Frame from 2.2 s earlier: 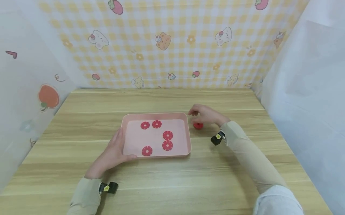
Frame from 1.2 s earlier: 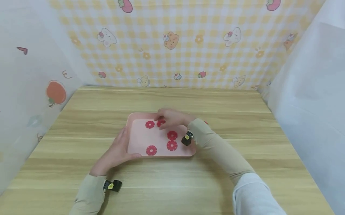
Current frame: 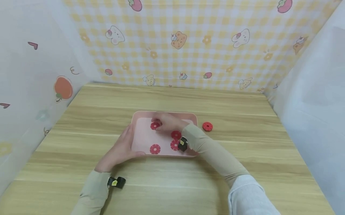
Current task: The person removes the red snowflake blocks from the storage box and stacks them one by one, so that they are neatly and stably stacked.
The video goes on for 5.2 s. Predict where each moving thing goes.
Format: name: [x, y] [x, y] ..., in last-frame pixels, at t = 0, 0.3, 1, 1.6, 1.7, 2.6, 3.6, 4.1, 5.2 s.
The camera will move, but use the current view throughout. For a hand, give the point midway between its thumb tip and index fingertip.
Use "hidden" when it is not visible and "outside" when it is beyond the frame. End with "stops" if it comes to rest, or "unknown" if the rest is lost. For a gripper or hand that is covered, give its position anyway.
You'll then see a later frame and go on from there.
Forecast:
red snowflake block: [155, 126] [155, 126] [154, 127] [157, 124] [159, 122] [189, 116] [208, 124] stops
right hand: [151, 127] [150, 127] [150, 128] [152, 127] [154, 126] [183, 119] [204, 124] [205, 125] [184, 134]

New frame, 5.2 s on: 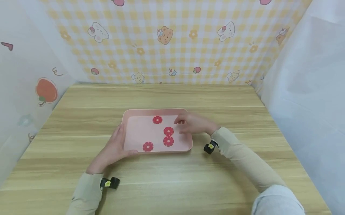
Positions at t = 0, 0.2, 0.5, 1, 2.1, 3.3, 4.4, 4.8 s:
red snowflake block: [168, 141] [168, 141] [168, 141] [168, 141] [169, 135] [199, 119] stops
right hand: [175, 130] [170, 135] [167, 139] [165, 143] [167, 137] [198, 120] [195, 118] [185, 119]

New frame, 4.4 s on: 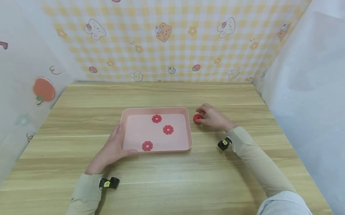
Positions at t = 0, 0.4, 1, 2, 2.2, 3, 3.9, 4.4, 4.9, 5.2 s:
red snowflake block: [168, 130] [168, 130] [168, 130] [167, 131] [167, 130] [180, 120] [199, 118] stops
right hand: [195, 117] [184, 118] [167, 125] [164, 132] [164, 132] [175, 122] [196, 118] [194, 117] [185, 119] [179, 123]

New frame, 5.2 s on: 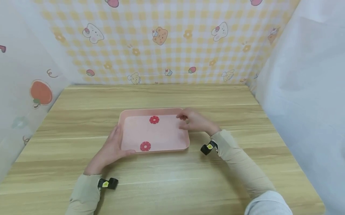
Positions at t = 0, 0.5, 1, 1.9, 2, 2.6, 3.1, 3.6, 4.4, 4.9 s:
red snowflake block: [145, 146] [145, 146] [145, 146] [145, 146] [145, 146] [144, 145] [145, 143] [155, 132] [194, 115] [195, 118]
right hand: [176, 123] [162, 132] [148, 142] [141, 149] [141, 149] [141, 147] [142, 145] [153, 135] [191, 117] [194, 118]

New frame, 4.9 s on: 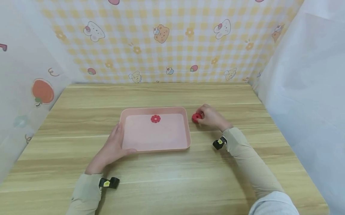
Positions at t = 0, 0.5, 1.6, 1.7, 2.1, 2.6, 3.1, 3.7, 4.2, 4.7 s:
red snowflake block: [156, 119] [156, 119] [154, 119] [154, 120] [154, 123] [155, 124] [155, 124] [165, 116] [185, 111] [197, 114]
right hand: [196, 117] [188, 113] [152, 124] [152, 125] [151, 124] [151, 125] [151, 125] [161, 119] [180, 114] [193, 116]

